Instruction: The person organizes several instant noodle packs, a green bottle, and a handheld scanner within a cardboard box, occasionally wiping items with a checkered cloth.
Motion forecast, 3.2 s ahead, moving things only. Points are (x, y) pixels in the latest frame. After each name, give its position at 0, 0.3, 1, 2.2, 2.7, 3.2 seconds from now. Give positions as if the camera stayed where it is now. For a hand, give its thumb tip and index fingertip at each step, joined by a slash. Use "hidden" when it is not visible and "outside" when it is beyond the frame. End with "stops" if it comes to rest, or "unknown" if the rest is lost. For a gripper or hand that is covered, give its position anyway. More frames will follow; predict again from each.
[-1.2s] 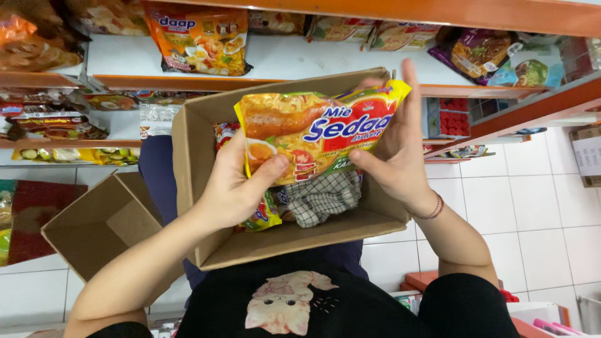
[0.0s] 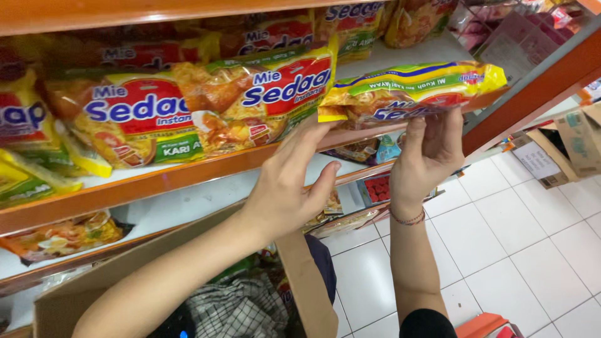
yellow Mie Sedaap instant noodle pack: (413, 96) (407, 86) (377, 86) hidden hidden hidden
left hand: (335, 167)/(328, 122) (346, 165)/(345, 109) (336, 160)/(326, 98) (198, 309)/(202, 290) (281, 237)/(285, 234) (272, 248)/(270, 249)
right hand: (417, 115)/(445, 93) (410, 108)/(446, 87) (362, 114)/(423, 84) (227, 278)/(216, 258) (235, 279)/(221, 270) (250, 265)/(238, 255)

